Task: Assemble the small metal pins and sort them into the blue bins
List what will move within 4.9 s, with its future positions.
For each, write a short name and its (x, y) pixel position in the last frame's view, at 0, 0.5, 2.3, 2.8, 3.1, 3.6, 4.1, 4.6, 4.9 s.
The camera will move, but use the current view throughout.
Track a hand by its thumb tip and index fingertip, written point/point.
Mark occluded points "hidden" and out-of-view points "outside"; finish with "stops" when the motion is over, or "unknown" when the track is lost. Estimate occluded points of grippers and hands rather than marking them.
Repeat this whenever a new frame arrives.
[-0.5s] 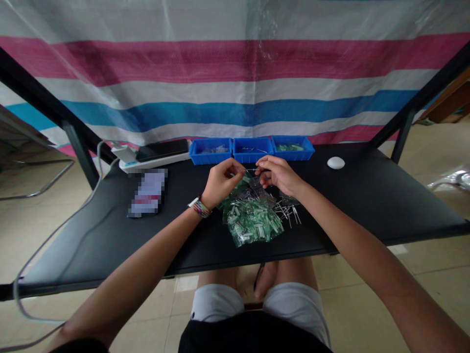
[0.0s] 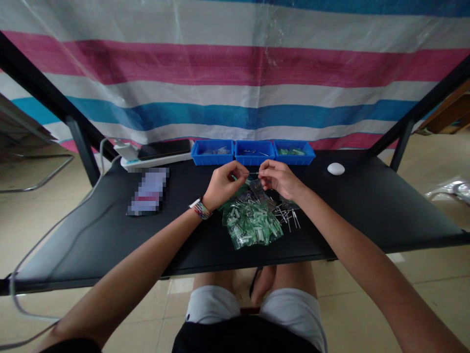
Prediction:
small clear plastic bag: hidden hidden (256, 188) (254, 182) (250, 173) (252, 168) (250, 174) stops
left hand: (248, 176)/(247, 175) (247, 175)/(246, 178) (250, 189)/(259, 186) (249, 178)/(253, 179) (243, 170)/(246, 171) (246, 167)/(245, 170) (256, 180)/(251, 175) (253, 180)/(250, 179) (255, 180)/(252, 180)

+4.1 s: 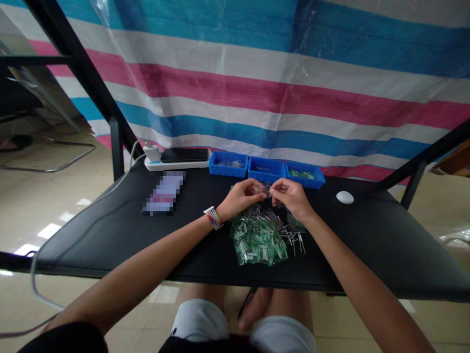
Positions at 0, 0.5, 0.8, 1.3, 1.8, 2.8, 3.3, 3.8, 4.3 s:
left hand: (268, 197)/(264, 192) (266, 197)/(262, 195) (268, 197)/(264, 197) (269, 199)/(262, 198) (267, 200)/(265, 199) (266, 197)/(264, 198) (265, 195)/(264, 193) (264, 194)/(260, 193) (260, 189)/(260, 190)

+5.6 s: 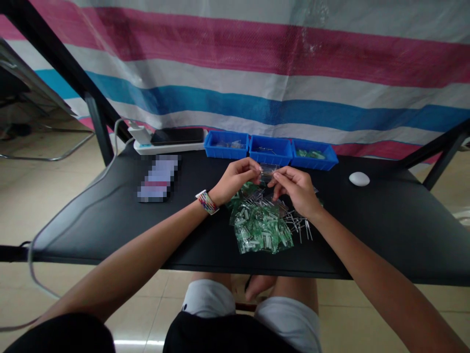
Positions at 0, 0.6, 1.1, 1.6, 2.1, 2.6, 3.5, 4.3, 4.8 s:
small clear plastic bag: (267, 175) (268, 174) (266, 174) (264, 173) (267, 174) (263, 172) (227, 139) hidden hidden
left hand: (262, 172)/(260, 172) (263, 173)/(260, 174) (264, 172)/(261, 174) (267, 170)/(264, 184) (268, 173)/(267, 182) (262, 164)/(259, 184) (229, 142)/(230, 138) (223, 142)/(231, 135) (235, 149)/(240, 151)
right hand: (273, 174)/(273, 179) (274, 173)/(277, 182) (274, 172)/(270, 171) (272, 178)/(266, 176) (273, 173)/(272, 174) (275, 179)/(267, 175) (273, 181)/(268, 175) (259, 201)/(248, 202) (267, 187)/(261, 190)

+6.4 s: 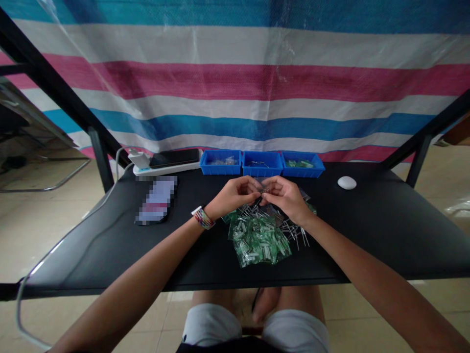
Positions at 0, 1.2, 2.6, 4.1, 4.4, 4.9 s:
small clear plastic bag: (261, 188) (257, 188) (261, 186) (225, 158) hidden hidden
left hand: (263, 197)/(260, 191) (262, 196)/(254, 198) (260, 189)/(258, 190) (229, 162)/(226, 162) (226, 164)/(224, 161) (237, 174)/(237, 173)
right hand: (261, 196)/(263, 187) (255, 200)/(261, 194) (271, 181)/(267, 185) (267, 187)/(266, 185) (263, 199)/(256, 200) (264, 196)/(255, 190)

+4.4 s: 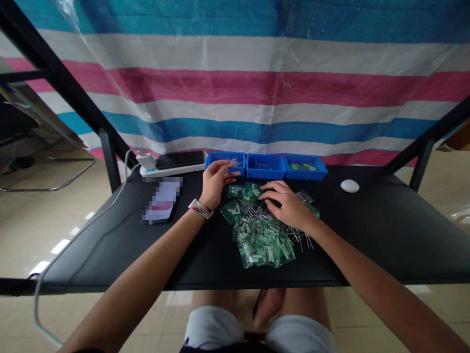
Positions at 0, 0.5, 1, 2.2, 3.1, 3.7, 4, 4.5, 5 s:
small green plastic bag: (252, 191) (254, 190) (259, 179) (265, 183) (264, 187) (273, 181) (321, 147) (305, 166) (305, 166)
left hand: (231, 166)/(229, 163) (241, 175)/(242, 174) (257, 184)/(250, 187) (262, 184)/(257, 191) (262, 185)/(260, 199) (265, 188)/(263, 197) (258, 185)/(260, 190) (255, 187)/(257, 192) (258, 198)/(261, 199)
right hand: (266, 200)/(260, 201) (267, 197)/(259, 192) (272, 186)/(271, 181) (277, 183)/(275, 174) (273, 193)/(263, 190) (276, 182)/(274, 178) (323, 154)/(317, 143) (302, 180)/(297, 179) (296, 196)/(294, 195)

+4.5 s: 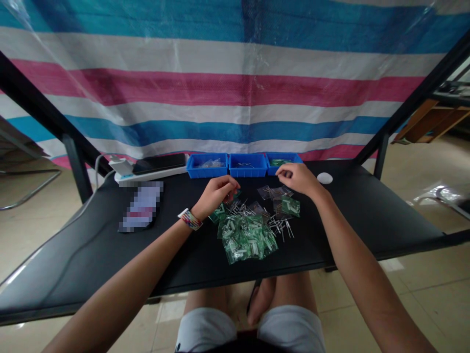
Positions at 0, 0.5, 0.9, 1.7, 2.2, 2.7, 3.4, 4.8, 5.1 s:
small clear plastic bag: (281, 193) (277, 193) (268, 184) (249, 182) (247, 182) (247, 182) (245, 184) hidden hidden
small clear plastic bag: (264, 192) (264, 192) (264, 192) hidden hidden hidden hidden (264, 192) (258, 183)
left hand: (236, 185)/(239, 190) (241, 197)/(244, 197) (245, 196)/(247, 196) (246, 187)/(241, 194) (240, 180)/(241, 199) (245, 185)/(246, 191) (239, 179)/(242, 196) (224, 175)/(227, 175) (234, 178)/(236, 181)
right hand: (282, 176)/(277, 176) (278, 192)/(275, 191) (268, 182)/(274, 180) (252, 186)/(256, 186) (253, 185)/(256, 185) (257, 179)/(258, 177) (253, 187)/(250, 189) (270, 187)/(270, 189) (261, 180)/(264, 180)

